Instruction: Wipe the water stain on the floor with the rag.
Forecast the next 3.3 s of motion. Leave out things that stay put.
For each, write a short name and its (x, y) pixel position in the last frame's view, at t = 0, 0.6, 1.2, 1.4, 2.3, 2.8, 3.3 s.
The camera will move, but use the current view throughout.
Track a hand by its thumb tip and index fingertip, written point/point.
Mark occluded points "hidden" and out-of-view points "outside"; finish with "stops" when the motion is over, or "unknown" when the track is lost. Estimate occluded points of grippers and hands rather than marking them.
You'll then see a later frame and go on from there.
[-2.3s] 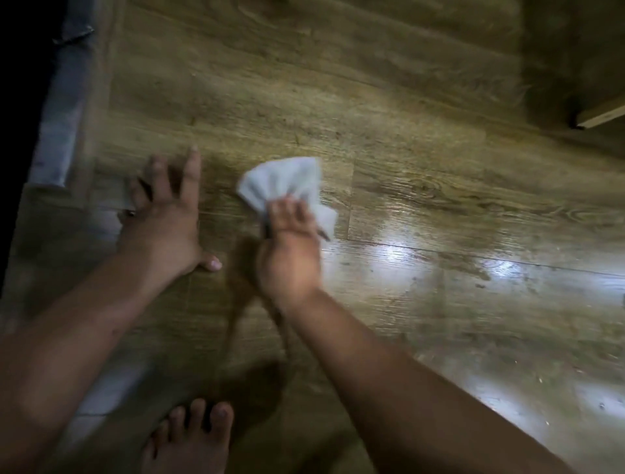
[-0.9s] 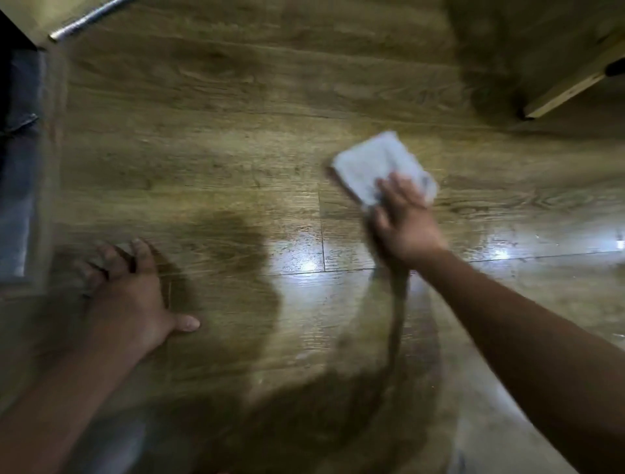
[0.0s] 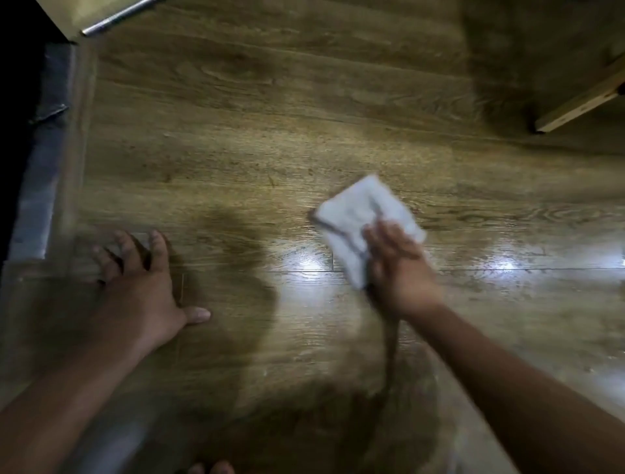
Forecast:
light grey cloth rag: (367, 227) (256, 138) (486, 179) (454, 164) (69, 432) (14, 444) (110, 208)
left hand: (211, 310)/(156, 227) (215, 309)/(158, 225) (211, 305)/(154, 223) (210, 306)/(154, 221) (26, 471)/(10, 441) outside outside
right hand: (373, 260)/(370, 231) (232, 169)/(231, 144) (475, 206)/(477, 193) (426, 184)/(427, 166) outside outside (140, 239)/(116, 219)

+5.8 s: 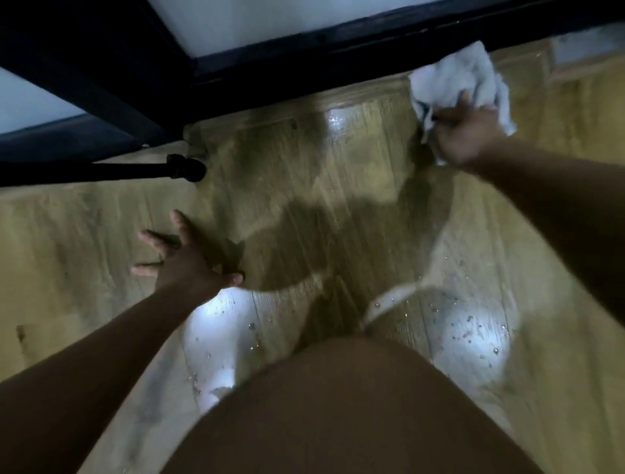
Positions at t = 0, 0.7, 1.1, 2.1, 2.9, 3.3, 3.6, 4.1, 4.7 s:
light grey cloth rag: hidden (295, 202) (397, 156) (367, 234) (365, 256) (605, 236) (321, 281) (212, 282) (219, 319)
left hand: (239, 283)/(177, 211) (243, 284)/(197, 225) (311, 404)/(304, 396) (277, 327)/(254, 291) (314, 321)/(286, 284) (309, 316)/(291, 277) (253, 353)/(227, 320) outside/(177, 452) outside/(183, 460)

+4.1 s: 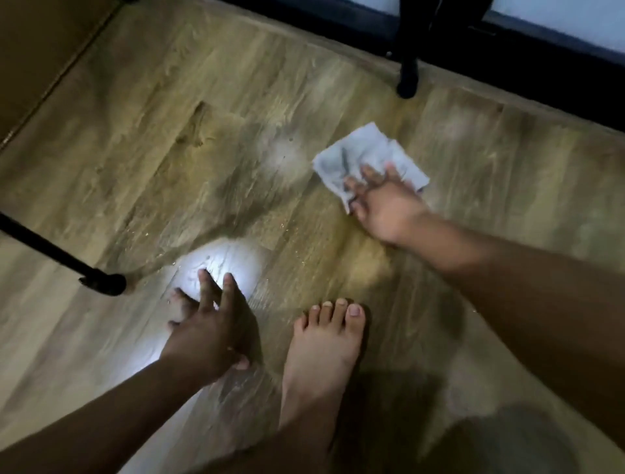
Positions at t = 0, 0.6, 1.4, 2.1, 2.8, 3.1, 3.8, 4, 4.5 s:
light grey cloth rag: (367, 166) (356, 192) (351, 205) (203, 176) (241, 146) (228, 174) (321, 134) (246, 242) (321, 202)
left hand: (249, 362)/(227, 274) (235, 357)/(228, 283) (182, 410)/(110, 339) (197, 407)/(119, 335) (195, 408)/(114, 334) (189, 410)/(120, 330) (182, 412)/(128, 335) (180, 414)/(118, 331) (185, 412)/(120, 330)
right hand: (358, 194)/(353, 169) (344, 234)/(341, 207) (337, 245)/(355, 241) (185, 219)/(196, 199) (254, 181)/(240, 159) (228, 218)/(221, 198) (296, 177)/(306, 161) (235, 320)/(240, 283) (333, 233)/(327, 215)

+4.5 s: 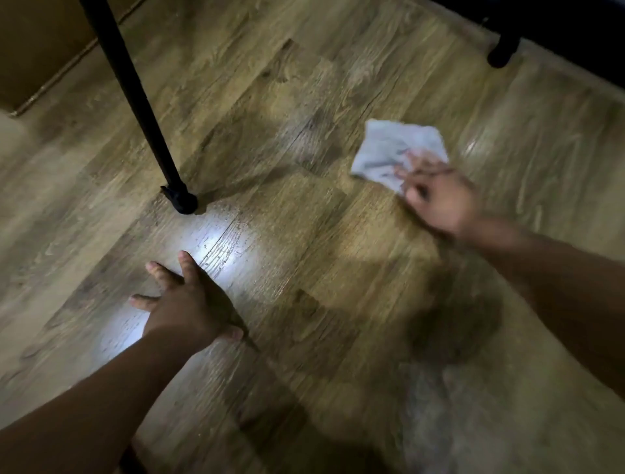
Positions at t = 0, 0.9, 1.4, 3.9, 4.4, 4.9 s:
light grey cloth rag: (398, 154) (394, 176) (408, 105) (327, 6) (230, 146) (358, 103)
left hand: (244, 335)/(186, 248) (243, 335)/(186, 244) (247, 327)/(182, 244) (270, 323)/(171, 262) (264, 331)/(173, 248) (265, 328)/(169, 248)
right hand: (407, 186)/(399, 170) (401, 202)/(400, 177) (377, 132)/(387, 115) (323, 43)/(319, 24) (242, 191)/(214, 168) (361, 143)/(356, 118)

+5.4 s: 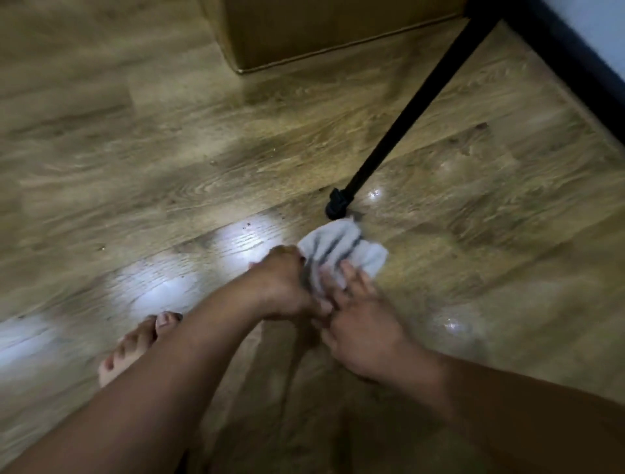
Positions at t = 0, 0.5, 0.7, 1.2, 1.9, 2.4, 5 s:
light grey cloth rag: (341, 254) (275, 178) (274, 143) (269, 118) (306, 82) (364, 54) hidden
left hand: (332, 308)/(310, 263) (176, 203)/(192, 164) (166, 135)/(176, 95) (209, 95)/(208, 78) stops
right hand: (318, 329)/(310, 292) (243, 211)/(246, 180) (240, 170)/(246, 142) (244, 147)/(248, 125) (292, 98)/(301, 78) (333, 62)/(345, 61) unknown

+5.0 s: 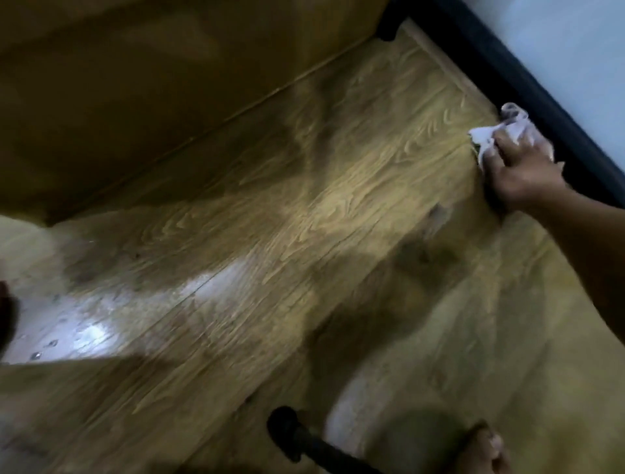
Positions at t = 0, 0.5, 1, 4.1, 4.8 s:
light grey cloth rag: hidden (251, 296) (479, 352) hidden outside

